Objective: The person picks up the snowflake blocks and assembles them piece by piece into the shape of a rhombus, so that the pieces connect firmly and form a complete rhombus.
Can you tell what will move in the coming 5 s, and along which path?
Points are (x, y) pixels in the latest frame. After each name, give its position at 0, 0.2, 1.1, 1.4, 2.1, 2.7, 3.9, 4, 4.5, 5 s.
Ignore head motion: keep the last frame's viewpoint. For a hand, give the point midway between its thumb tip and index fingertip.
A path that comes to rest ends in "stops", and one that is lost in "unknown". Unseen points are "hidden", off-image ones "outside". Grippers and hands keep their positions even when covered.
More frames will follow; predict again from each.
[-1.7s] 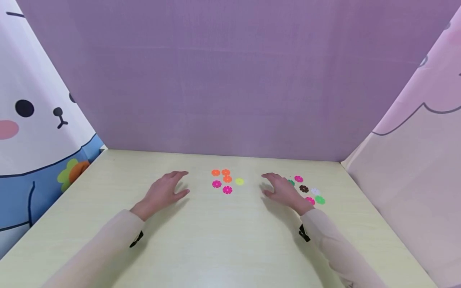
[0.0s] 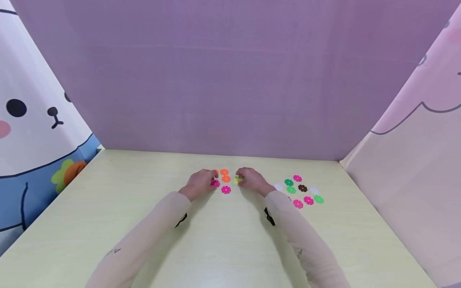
yellow snowflake block: (238, 181) (238, 181) (237, 180) (236, 180) (234, 174) (230, 179) (224, 182) stops
right hand: (236, 180) (236, 180) (235, 181) (235, 179) (232, 173) (229, 177) (223, 181) stops

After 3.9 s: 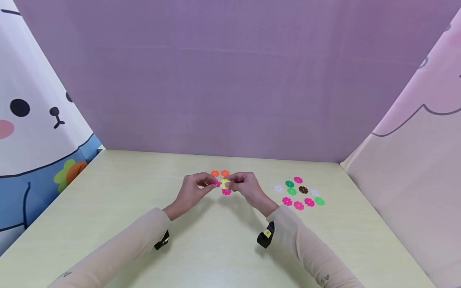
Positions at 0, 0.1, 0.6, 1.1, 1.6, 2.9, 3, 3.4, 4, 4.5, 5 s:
yellow snowflake block: (225, 183) (224, 183) (223, 185) (222, 186) (221, 184) (216, 185) stops
pink snowflake block: (226, 191) (226, 191) (226, 191) (226, 191) (226, 191) (226, 190) (226, 191) (226, 190) (227, 191) (230, 181) (227, 182)
left hand: (216, 185) (216, 185) (215, 187) (215, 188) (214, 186) (206, 186) stops

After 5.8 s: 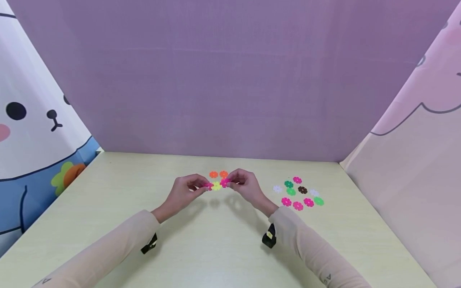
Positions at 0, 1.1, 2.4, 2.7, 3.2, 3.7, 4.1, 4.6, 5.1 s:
right hand: (225, 183) (224, 185) (226, 181) (225, 182) (224, 181) (227, 180) (231, 174) (232, 175) (232, 179)

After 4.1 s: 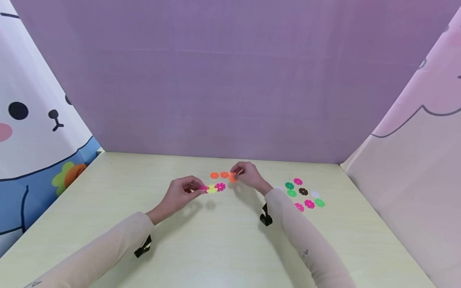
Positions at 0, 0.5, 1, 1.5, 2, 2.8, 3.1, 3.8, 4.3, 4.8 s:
pink snowflake block: (205, 189) (205, 187) (207, 187) (207, 187) (206, 187) (204, 188) (203, 191) (197, 193) stops
pink snowflake block: (220, 186) (221, 185) (222, 185) (223, 186) (221, 186) (220, 187) (220, 188) (213, 188) (211, 187) (210, 186)
orange snowflake block: (233, 178) (234, 180) (233, 184) (231, 186) (229, 187) (227, 188) (227, 188) (221, 185) (218, 183) (217, 183)
right hand: (232, 175) (233, 176) (233, 180) (231, 182) (229, 183) (227, 183) (227, 184) (226, 180) (225, 176) (223, 176)

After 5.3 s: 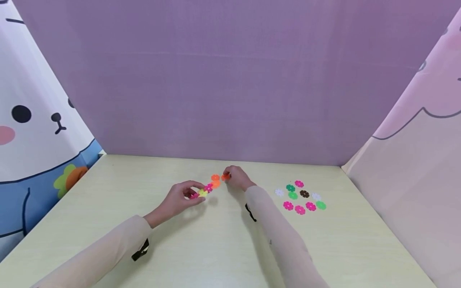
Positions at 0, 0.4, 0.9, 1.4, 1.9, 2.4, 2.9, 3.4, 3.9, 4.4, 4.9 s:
left hand: (203, 195) (204, 194) (203, 194) (204, 195) (204, 194) (205, 194) (207, 194) (209, 194) (209, 189) (210, 185) (211, 185)
right hand: (223, 178) (224, 179) (226, 178) (230, 172) (231, 175) (228, 180) (227, 180) (226, 181) stops

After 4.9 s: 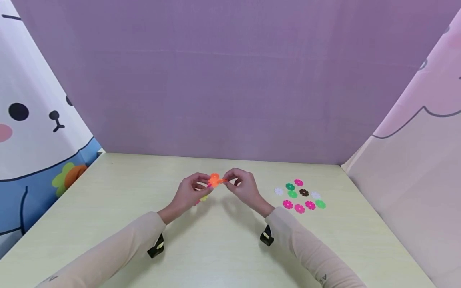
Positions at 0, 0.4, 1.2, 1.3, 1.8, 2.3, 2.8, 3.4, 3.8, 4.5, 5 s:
orange snowflake block: (213, 182) (212, 182) (212, 185) (212, 185) (211, 186) (210, 188) (210, 189) (212, 186) (212, 186) (211, 189) (211, 191)

